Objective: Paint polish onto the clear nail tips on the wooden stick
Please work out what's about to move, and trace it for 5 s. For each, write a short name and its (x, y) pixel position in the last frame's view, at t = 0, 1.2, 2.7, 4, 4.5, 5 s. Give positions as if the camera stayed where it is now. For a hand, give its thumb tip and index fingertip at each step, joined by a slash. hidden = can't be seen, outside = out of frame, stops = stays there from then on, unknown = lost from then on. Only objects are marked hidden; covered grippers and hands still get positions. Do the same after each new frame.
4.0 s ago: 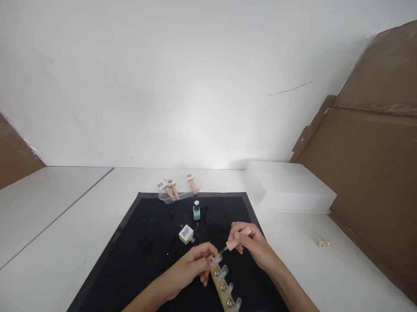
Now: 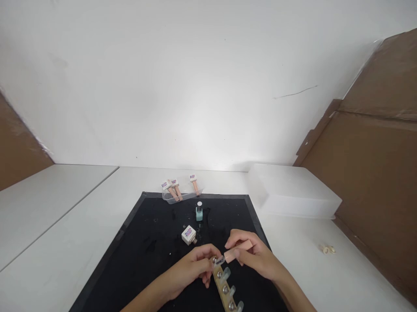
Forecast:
pink-handled polish brush: (235, 251) (235, 251) (241, 248) (235, 254) (236, 254) (239, 241)
right hand: (232, 249)/(228, 253) (232, 250)/(230, 257) (234, 245)/(237, 255) (230, 252)/(229, 261) (231, 252)/(230, 260) (235, 238)/(235, 244)

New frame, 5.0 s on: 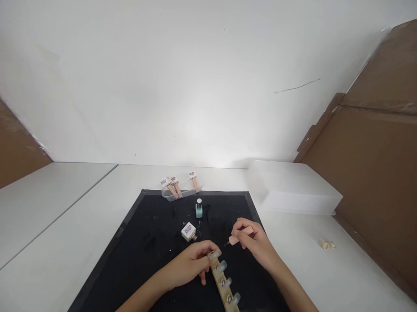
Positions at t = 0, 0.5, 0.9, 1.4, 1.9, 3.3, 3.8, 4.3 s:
pink-handled polish brush: (238, 237) (240, 236) (241, 234) (242, 233) (240, 235) (226, 247) (231, 243) (237, 239)
left hand: (217, 258)/(223, 258) (210, 257)/(209, 251) (210, 261)/(217, 260) (201, 257)/(203, 263) (187, 241)/(195, 226) (195, 243)/(201, 225) (194, 240)/(200, 225) (191, 235)/(195, 227)
right hand: (234, 233)/(235, 239) (235, 229)/(237, 237) (236, 227)/(238, 235) (238, 227)/(238, 234) (235, 227)/(236, 236) (226, 250)/(216, 244) (230, 238)/(222, 241) (237, 223)/(230, 237)

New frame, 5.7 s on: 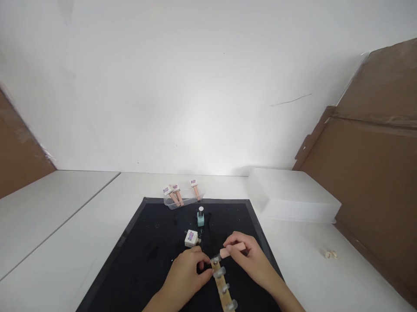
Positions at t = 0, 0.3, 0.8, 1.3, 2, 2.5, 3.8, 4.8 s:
wooden stick with clear nail tips: (223, 289) (223, 289) (219, 288) (215, 291) (209, 281) (213, 286) (216, 281) (220, 282)
pink-handled polish brush: (230, 250) (225, 255) (230, 248) (230, 244) (236, 240) (236, 250) (240, 251) (240, 244)
left hand: (211, 270)/(211, 268) (212, 266)/(214, 264) (210, 269)/(213, 261) (208, 281)/(214, 261) (205, 254)/(208, 249) (214, 261)/(220, 253) (212, 257)/(220, 252) (213, 266)/(216, 258)
right hand: (228, 244)/(226, 251) (221, 253)/(219, 259) (228, 244)/(227, 252) (226, 237)/(227, 246) (237, 237)/(234, 238) (237, 251)/(230, 248) (239, 248)/(235, 252) (239, 240)/(236, 245)

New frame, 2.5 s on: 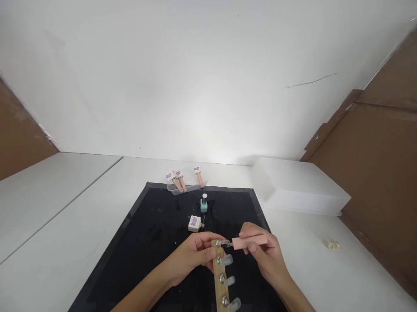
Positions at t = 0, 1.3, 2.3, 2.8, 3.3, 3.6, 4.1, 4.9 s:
wooden stick with clear nail tips: (222, 279) (225, 275) (230, 275) (231, 276) (230, 276) (228, 279) (221, 280) (220, 279)
left hand: (221, 251)/(227, 242) (219, 247)/(226, 241) (220, 257)/(222, 247) (221, 260)/(223, 249) (221, 263)/(223, 250) (220, 264)/(222, 251) (221, 263)/(223, 253) (220, 255)/(223, 249)
right hand: (248, 243)/(239, 239) (249, 240)/(245, 244) (249, 230)/(245, 235) (248, 230)/(243, 235) (249, 230)/(244, 236) (246, 232)/(243, 238) (247, 228)/(244, 237) (244, 236)/(241, 242)

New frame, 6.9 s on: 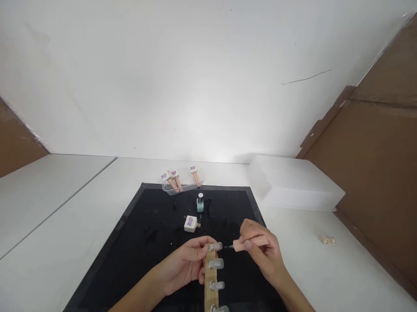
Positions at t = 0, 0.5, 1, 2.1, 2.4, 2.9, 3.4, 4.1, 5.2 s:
wooden stick with clear nail tips: (212, 286) (209, 291) (208, 290) (237, 269) (233, 268) (238, 270) stops
pink-handled polish brush: (247, 244) (246, 239) (247, 240) (263, 223) (263, 223) (262, 223) (251, 229) (247, 233) (236, 244)
white square polish bottle with purple label: (191, 224) (191, 224) (191, 224) (191, 224) (191, 224) (194, 225) (208, 235) (204, 230) (201, 221)
left hand: (212, 247)/(218, 249) (213, 252)/(219, 252) (212, 251)/(219, 251) (222, 264)/(222, 253) (211, 264)/(215, 253) (196, 229)/(202, 215) (211, 245)/(213, 229) (211, 238)/(211, 216) (201, 222)/(203, 210)
right hand: (243, 240)/(239, 246) (245, 234)/(239, 240) (248, 235)/(240, 240) (264, 211)/(261, 222) (264, 212)/(260, 223) (262, 212)/(260, 225) (251, 219)/(245, 226) (246, 229)/(240, 232) (237, 254)/(227, 240)

